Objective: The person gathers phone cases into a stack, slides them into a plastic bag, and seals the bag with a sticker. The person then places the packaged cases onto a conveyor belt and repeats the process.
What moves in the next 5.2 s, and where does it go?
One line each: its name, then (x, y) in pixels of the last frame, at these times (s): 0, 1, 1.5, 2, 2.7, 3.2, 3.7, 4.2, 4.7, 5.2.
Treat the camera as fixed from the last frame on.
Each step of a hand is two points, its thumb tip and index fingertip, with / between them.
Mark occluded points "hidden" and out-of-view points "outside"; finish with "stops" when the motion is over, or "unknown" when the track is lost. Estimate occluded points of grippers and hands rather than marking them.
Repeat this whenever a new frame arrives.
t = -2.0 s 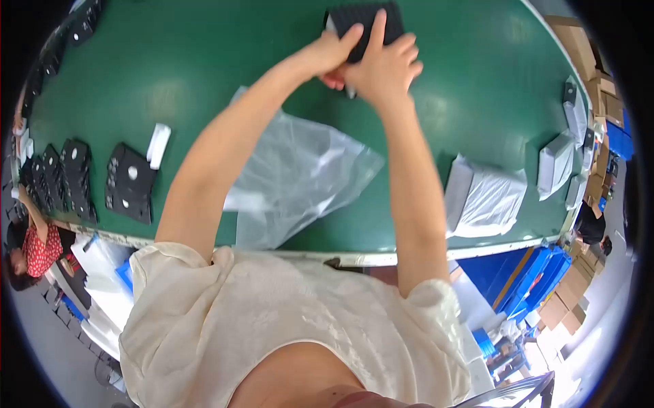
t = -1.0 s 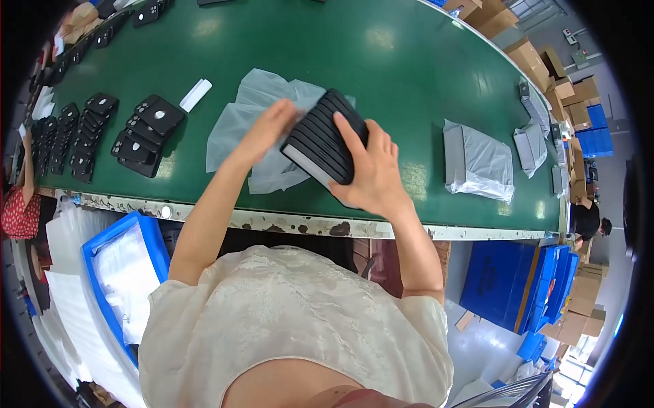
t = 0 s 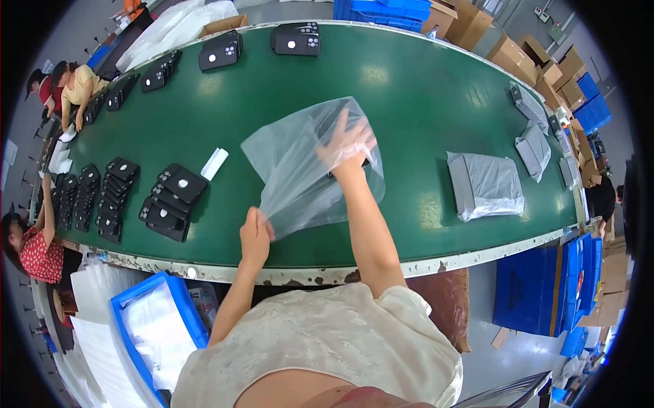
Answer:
stack of black phone cases: (345, 151) (369, 176) (360, 156) (352, 137) stops
translucent plastic bag: (312, 165) (345, 193) (349, 202) (349, 202) (349, 202) (349, 202) (349, 202) (349, 202) (345, 163) (324, 159)
stack of black phone cases: (295, 39) (295, 39) (296, 49) (302, 50) (273, 70) (261, 100) (264, 101) (305, 111) (348, 230) (320, 172)
left hand: (258, 213)/(262, 222) (273, 68)/(278, 83) (288, 19)/(284, 21) (290, 37)/(284, 47) (259, 73)/(247, 64) (249, 83)/(240, 97) (243, 111)/(245, 101) (273, 156)/(265, 138) (307, 193)/(303, 185) (304, 209)/(303, 204)
right hand: (320, 146)/(350, 112) (311, 105)/(305, 97) (290, 54)/(294, 46) (305, 43)/(314, 52) (267, 62)/(284, 57) (255, 84)/(278, 79) (252, 91)/(277, 77) (274, 96)/(302, 66) (345, 253)/(363, 195) (284, 173)/(316, 137)

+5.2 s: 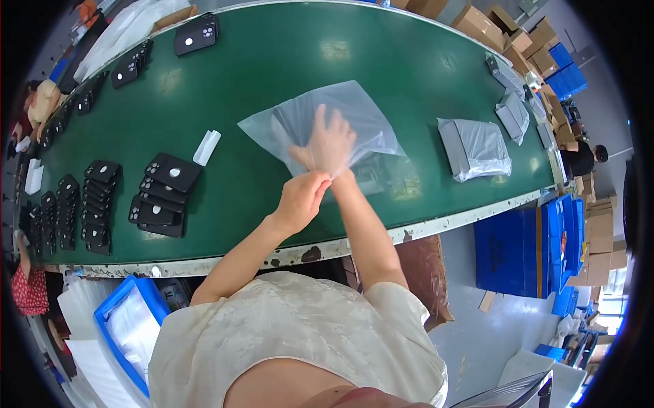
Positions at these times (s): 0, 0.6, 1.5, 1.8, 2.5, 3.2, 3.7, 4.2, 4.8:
translucent plastic bag: (325, 131) (331, 127) (338, 132) (338, 132) (338, 132) (334, 127) (335, 133) stops
small stack of black phone cases: (167, 190) (167, 190) (179, 166) (217, 182) (329, 223) (329, 184) (318, 183) (315, 176) (310, 172)
left hand: (326, 178)/(325, 173) (283, 176)/(282, 177) (133, 176)/(132, 170) (171, 161)/(192, 164) (303, 224)/(307, 197) (284, 151)/(284, 154) (289, 165)/(285, 165) (287, 168)/(283, 167) (288, 176)/(286, 175)
right hand: (293, 146)/(324, 107) (293, 161)/(330, 130) (181, 187)/(174, 155) (211, 201)/(207, 171) (331, 233)/(344, 198) (337, 202)/(358, 188) (318, 194)/(336, 181) (316, 187)/(334, 175) (310, 189)/(328, 176)

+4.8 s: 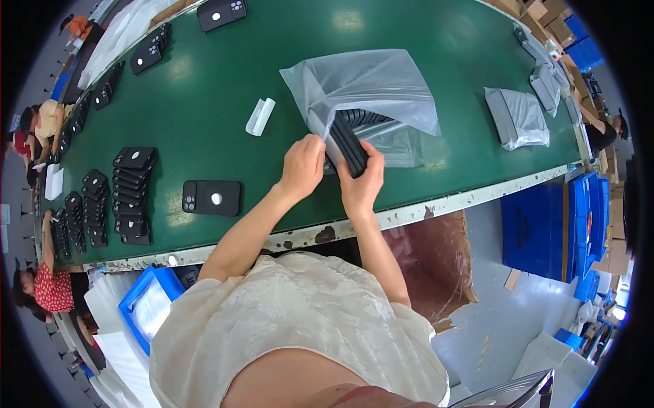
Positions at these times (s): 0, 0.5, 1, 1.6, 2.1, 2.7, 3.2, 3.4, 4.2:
translucent plastic bag: (368, 102) (366, 107) (381, 114) (375, 115) (363, 108) (365, 105) (374, 97) (381, 97) (378, 93)
single black phone case: (212, 198) (212, 198) (212, 198) (212, 198) (212, 198) (220, 203) (372, 145) hidden hidden
left hand: (321, 147)/(318, 147) (328, 170)/(323, 167) (330, 78)/(327, 80) (327, 166)/(322, 160) (263, 116)/(251, 111) (212, 129)/(212, 126) (319, 77)/(321, 74) (364, 63)/(369, 57) (380, 105)/(408, 103)
right hand: (346, 161)/(365, 145) (341, 155)/(369, 136) (338, 167)/(366, 162) (325, 157)/(333, 158) (333, 142)/(334, 131) (223, 210)/(226, 194) (399, 144)/(395, 123) (399, 127)/(411, 111) (400, 157)/(403, 151)

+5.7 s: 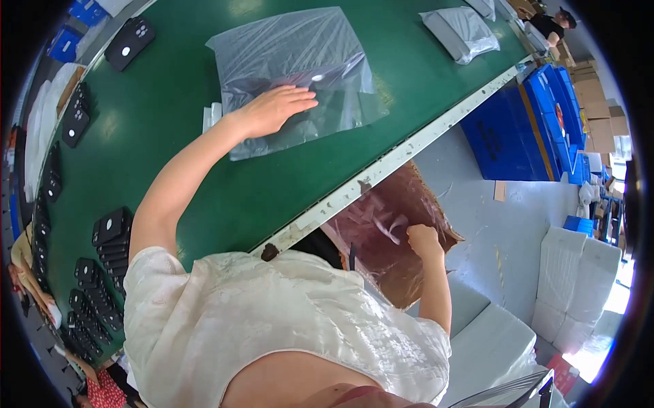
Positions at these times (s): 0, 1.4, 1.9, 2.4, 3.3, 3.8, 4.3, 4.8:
translucent plastic bag: (294, 76) (294, 49) (261, 59) (261, 59) (292, 47) (303, 34) stops
white paper slip: (212, 116) (212, 116) (211, 154) (224, 162) (92, 166) stops
stack of black phone cases: (112, 245) (112, 245) (112, 245) (112, 245) (112, 245) (112, 245) (111, 247) (94, 247)
left hand: (286, 109)/(314, 101) (206, 93)/(189, 90) (193, 158)/(212, 157) (217, 172)/(213, 162) (86, 178)/(70, 174) (147, 309)/(143, 307) (110, 258)/(116, 261) (107, 265)/(96, 263)
right hand: (406, 228)/(407, 229) (376, 68)/(378, 62) (238, 153)/(233, 132) (225, 170)/(221, 154) (328, 74)/(333, 76) (143, 147)/(144, 138) (101, 240)/(99, 214) (107, 258)/(100, 231)

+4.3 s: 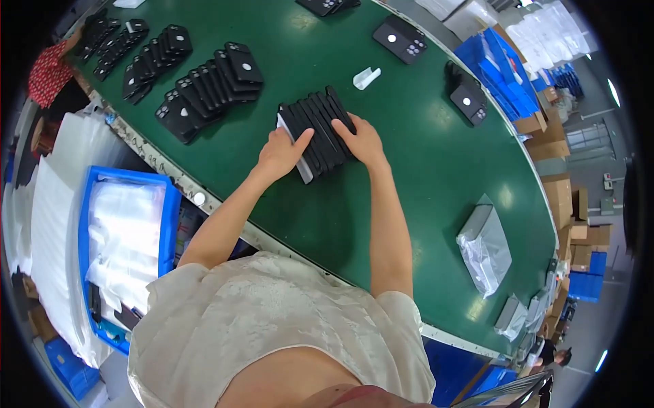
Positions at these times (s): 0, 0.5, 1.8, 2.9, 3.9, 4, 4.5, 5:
stack of black phone cases: (317, 135) (338, 124) (362, 187) hidden (325, 158) (322, 163) (324, 146) (385, 164)
translucent plastic bag: hidden hidden (120, 236) (304, 157) (289, 158) (290, 160) (316, 159) (350, 180)
left hand: (309, 137)/(291, 135) (323, 149)/(303, 116) (93, 230)/(99, 233) (370, 199)/(363, 192) (253, 205)/(252, 204) (243, 203)/(240, 198) (309, 169)/(299, 133) (402, 113)/(389, 119)
right hand: (333, 126)/(351, 113) (331, 150)/(357, 135) (351, 206)/(369, 159) (299, 228)/(329, 188) (299, 150)/(349, 115) (301, 154)/(345, 123) (335, 201)/(362, 179) (425, 153)/(445, 131)

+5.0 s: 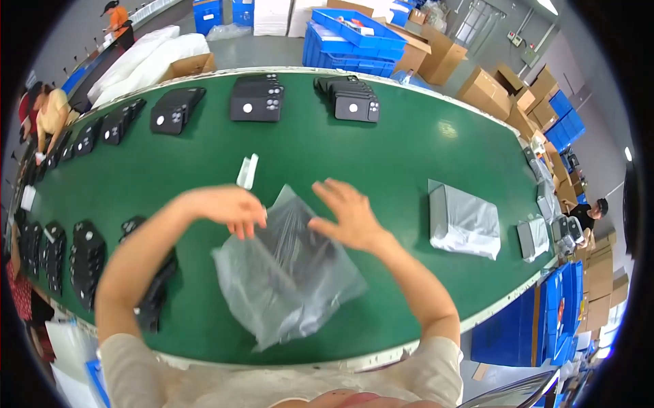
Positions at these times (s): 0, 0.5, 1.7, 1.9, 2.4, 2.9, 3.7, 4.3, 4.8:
translucent plastic bag: (286, 270) (286, 270) (286, 270) (286, 270) (286, 270) (286, 270) (286, 270) (278, 270) (257, 272)
stack of black phone cases: (349, 99) (352, 102) (364, 154) (361, 166) (367, 167) (363, 163) (373, 203) (364, 300) (279, 302)
left hand: (264, 210)/(262, 219) (330, 71)/(320, 66) (355, 144)/(347, 124) (356, 147)/(340, 134) (356, 161)/(341, 142) (367, 142)/(341, 137) (346, 198)/(351, 183) (263, 326)/(256, 318) (240, 343)/(235, 340)
right hand: (319, 219)/(323, 181) (353, 122)/(362, 112) (361, 157)/(382, 150) (363, 154)/(384, 150) (387, 145)/(391, 147) (377, 150)/(385, 162) (351, 212)/(390, 178) (348, 346)/(378, 282) (244, 318)/(268, 276)

